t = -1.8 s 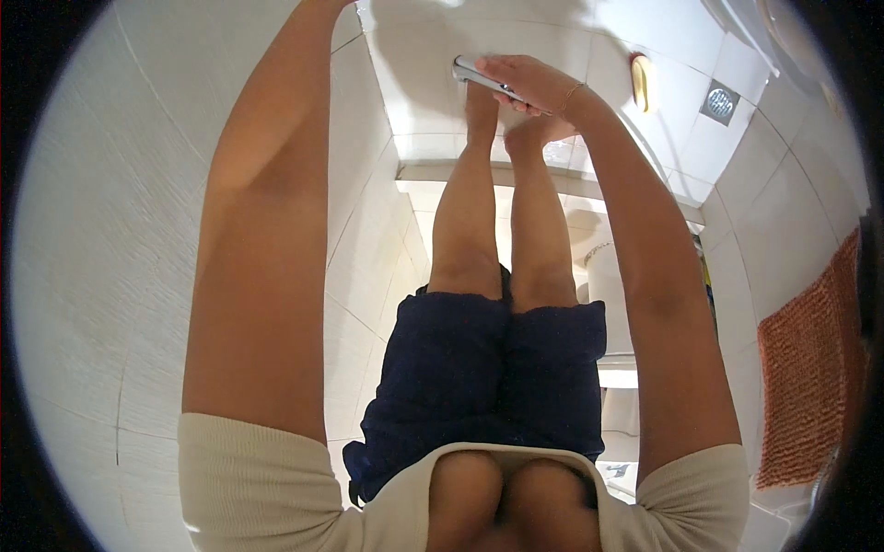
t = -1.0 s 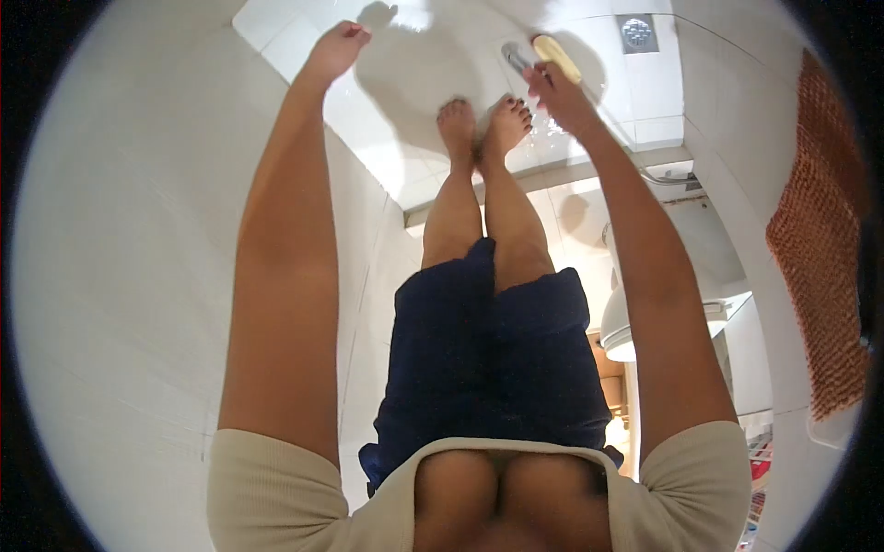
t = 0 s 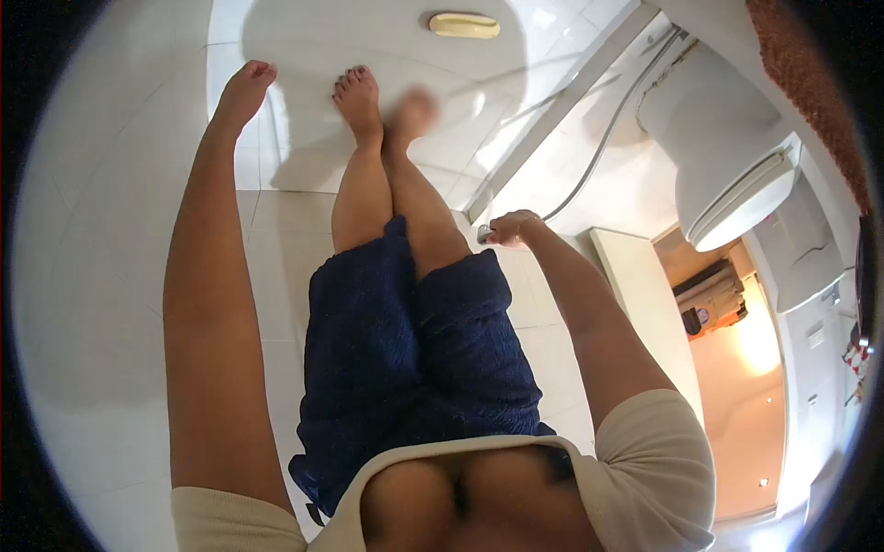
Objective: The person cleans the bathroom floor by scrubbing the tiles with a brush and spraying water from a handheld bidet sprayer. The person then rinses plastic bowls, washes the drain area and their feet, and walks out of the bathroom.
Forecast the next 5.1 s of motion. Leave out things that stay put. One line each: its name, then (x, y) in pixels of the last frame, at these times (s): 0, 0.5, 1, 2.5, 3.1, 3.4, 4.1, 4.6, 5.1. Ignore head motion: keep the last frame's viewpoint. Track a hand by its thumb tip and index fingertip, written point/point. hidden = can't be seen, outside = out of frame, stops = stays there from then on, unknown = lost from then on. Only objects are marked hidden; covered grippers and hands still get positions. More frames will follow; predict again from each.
chrome handheld bidet sprayer: (492, 233) (504, 209) (496, 145) (546, 102) (624, 79) (614, 97) (541, 174) (502, 146) (563, 112)
left hand: (279, 63)/(271, 69) (333, 41)/(325, 45) (329, 43)/(320, 48) (352, 3)/(342, 10) (423, 35)/(414, 40) (382, 56)/(375, 60) (405, 97)/(396, 99) (432, 75)/(423, 68) (459, 43)/(461, 37)
right hand: (486, 240)/(499, 231) (507, 218)/(508, 209) (496, 162)/(508, 152) (547, 119)/(562, 100) (622, 96)/(633, 85) (618, 121)/(629, 101) (556, 187)/(552, 163) (520, 170)/(516, 138) (559, 146)/(566, 105)

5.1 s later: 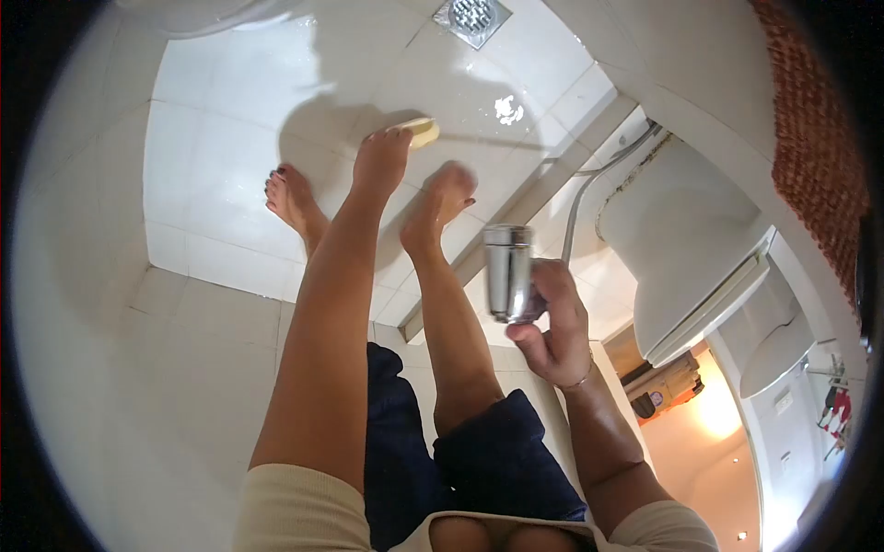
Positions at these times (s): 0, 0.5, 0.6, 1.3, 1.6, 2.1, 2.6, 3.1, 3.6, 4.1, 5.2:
chrome handheld bidet sprayer: (510, 280) (580, 279) (607, 294) (679, 253) (645, 223) (621, 199) (624, 187) (607, 173) (599, 174) (604, 176) (592, 170)
yellow scrub brush: (413, 132) (331, 118) (339, 113) (490, 172) (530, 165) (573, 60) outside outside (543, 8) (505, 118) (530, 57)
left hand: (402, 145)/(405, 137) (332, 147)/(315, 123) (339, 145)/(320, 119) (492, 200)/(494, 171) (534, 180)/(536, 167) (582, 80)/(573, 68) outside outside (533, 3)/(549, 8) (497, 125)/(509, 112) (541, 80)/(532, 66)
right hand: (497, 333)/(516, 267) (565, 311)/(580, 274) (588, 325)/(598, 283) (684, 266)/(670, 243) (646, 237)/(632, 217) (625, 213)/(610, 194) (629, 202)/(613, 179) (612, 192)/(596, 173) (602, 192)/(591, 172) (605, 193)/(593, 173) (593, 189)/(587, 171)

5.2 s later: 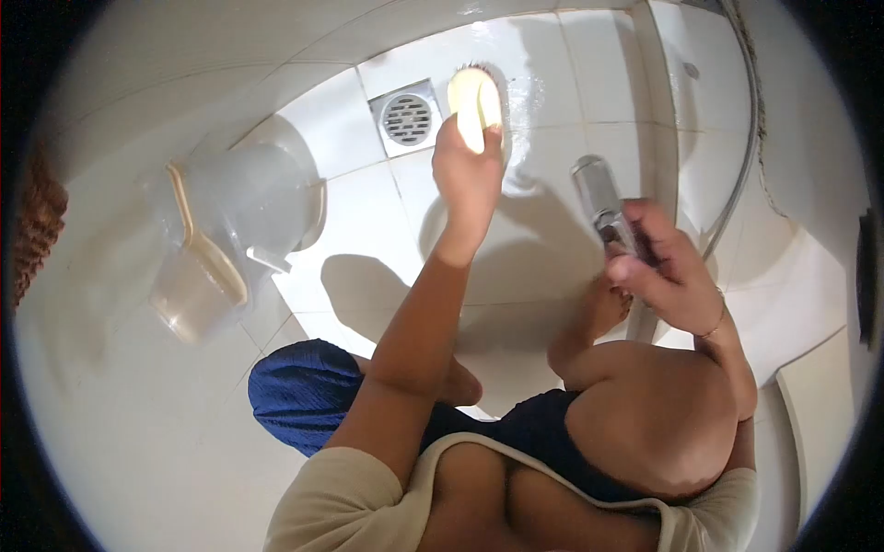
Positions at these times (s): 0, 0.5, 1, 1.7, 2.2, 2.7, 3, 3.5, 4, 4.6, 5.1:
chrome handheld bidet sprayer: (608, 218) (578, 254) (579, 255) (585, 255) (586, 256) (584, 255) (582, 253) (581, 253) (579, 252) (580, 273) (580, 273)
yellow scrub brush: (474, 106) (581, 131) (597, 141) (597, 141) (597, 141) (597, 141) (597, 141) (597, 141) (597, 141) (600, 124) (606, 132)
left hand: (489, 129)/(469, 123) (593, 157)/(574, 136) (527, 93)/(518, 81) (700, 67)/(706, 56) (678, 70)/(711, 82) (665, 61)/(702, 57) (666, 72)/(698, 66) (677, 72)/(690, 62) (681, 81)/(689, 54) (526, 142)/(518, 106) (527, 139)/(515, 75)
right hand: (617, 262)/(613, 219) (591, 293)/(597, 250) (597, 295)/(603, 253) (616, 302)/(615, 259) (618, 301)/(616, 260) (615, 298)/(613, 257) (612, 301)/(611, 255) (611, 298)/(611, 253) (610, 296)/(609, 251) (607, 173)/(627, 146) (633, 189)/(634, 136)

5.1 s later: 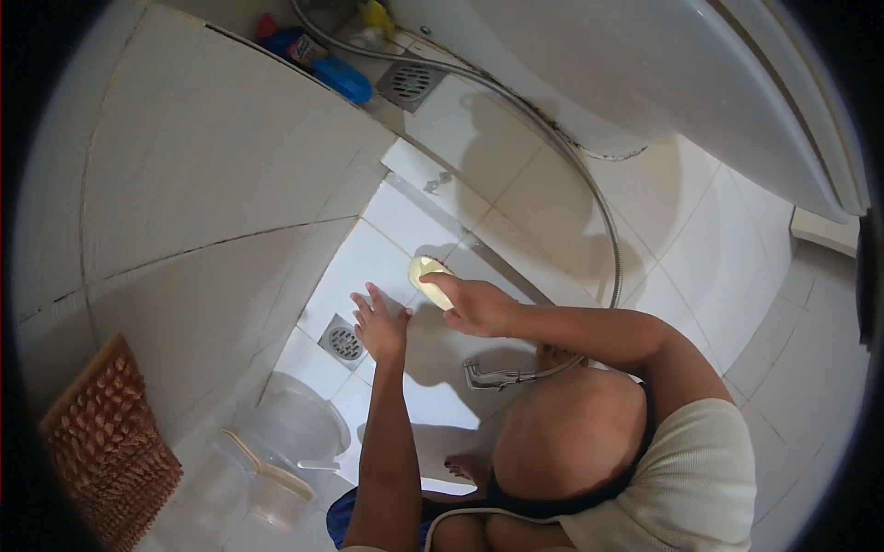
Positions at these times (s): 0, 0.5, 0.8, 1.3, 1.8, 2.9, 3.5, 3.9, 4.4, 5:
yellow scrub brush: (432, 282) (414, 85) (377, 73) (346, 57) (355, 59) (355, 59) (355, 59) (355, 59) (355, 59) hidden
right hand: (455, 317)/(435, 280) (429, 109)/(413, 74) (407, 94)/(379, 63) (368, 66)/(348, 44) (479, 278)/(477, 267) unknown

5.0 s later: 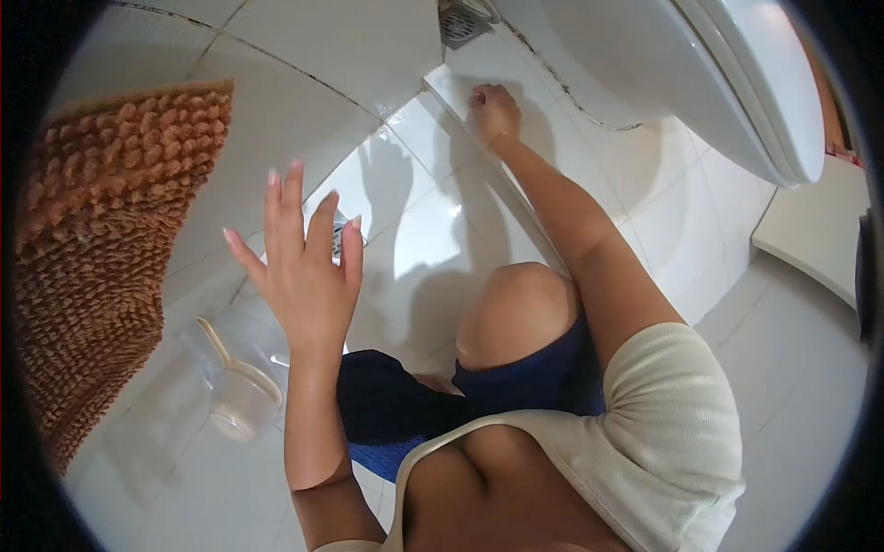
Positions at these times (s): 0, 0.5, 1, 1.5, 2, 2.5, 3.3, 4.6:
left hand: (347, 224)/(335, 198) (342, 289)/(339, 270) (283, 508)/(277, 471) outside outside outside outside/(184, 537) unknown
right hand: (468, 100)/(476, 92) (499, 135)/(495, 128) (747, 309)/(740, 295) unknown

